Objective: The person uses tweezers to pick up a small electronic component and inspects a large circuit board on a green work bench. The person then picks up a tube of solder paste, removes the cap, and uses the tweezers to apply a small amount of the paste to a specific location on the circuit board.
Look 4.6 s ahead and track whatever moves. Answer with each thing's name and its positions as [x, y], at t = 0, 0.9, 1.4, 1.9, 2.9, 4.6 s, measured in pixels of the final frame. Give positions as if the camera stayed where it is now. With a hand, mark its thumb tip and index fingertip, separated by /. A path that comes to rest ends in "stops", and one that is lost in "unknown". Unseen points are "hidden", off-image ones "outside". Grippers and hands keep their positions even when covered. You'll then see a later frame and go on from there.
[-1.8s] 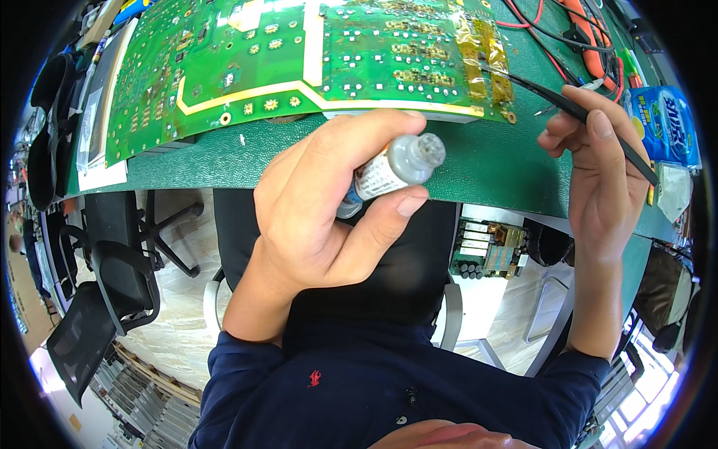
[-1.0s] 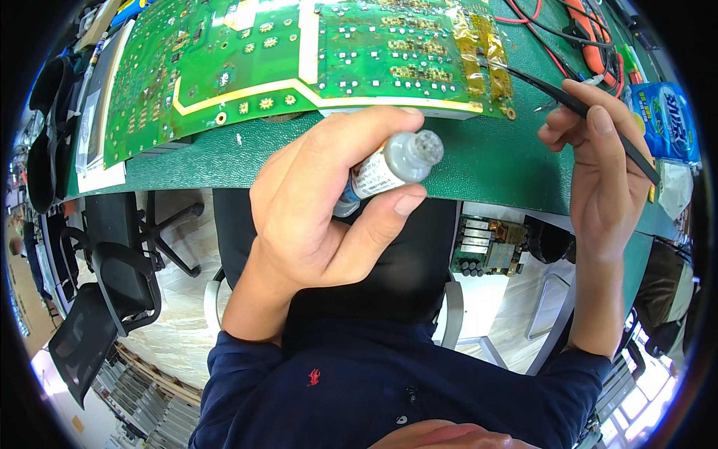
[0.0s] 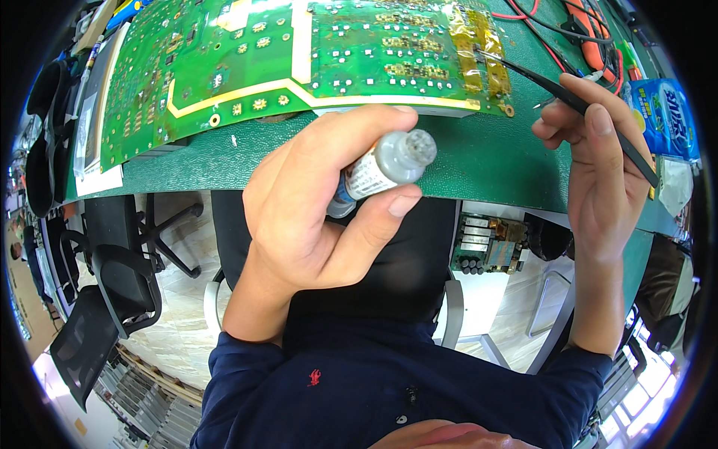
black tweezers: [573, 101] [568, 95] [568, 95] [567, 96] [561, 136] [545, 142]
left hand: [411, 184]/[386, 98] [414, 188]/[386, 99] [414, 188]/[386, 99] [414, 188]/[386, 99] [415, 201]/[373, 102] [420, 210]/[372, 102]
right hand: [605, 119]/[567, 77] [606, 103]/[555, 70] unknown

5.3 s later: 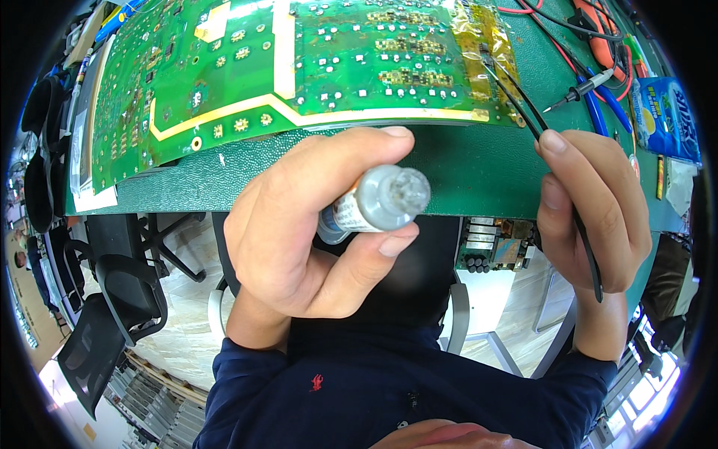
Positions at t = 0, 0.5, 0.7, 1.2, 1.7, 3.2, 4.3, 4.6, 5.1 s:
black tweezers: [554, 155] [559, 155] [554, 155] [555, 156] [586, 154] [585, 96] [579, 89] [580, 90] [584, 96]
right hand: [556, 168]/[550, 132] [562, 169]/[559, 130] [558, 167]/[551, 133] [557, 164]/[551, 134] [592, 168]/[591, 117] [626, 108]/[583, 76] [622, 103]/[571, 67] [622, 99]/[572, 68] [625, 106]/[575, 73]

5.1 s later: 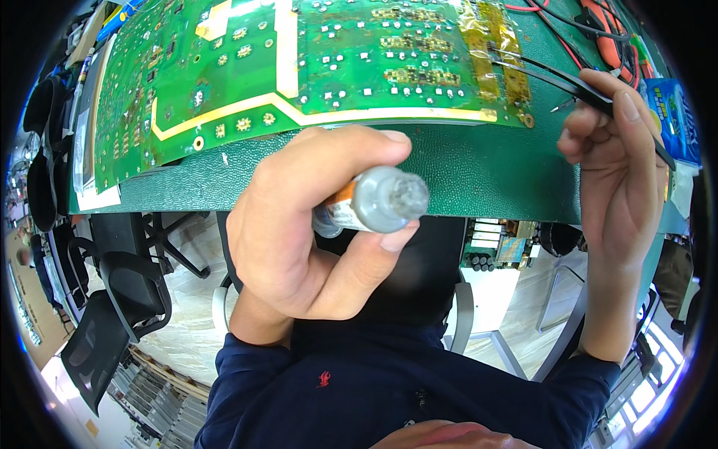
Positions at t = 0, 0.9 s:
black tweezers: [591, 95] [618, 144]
right hand: [632, 106]/[582, 72] [647, 182]/[621, 93]

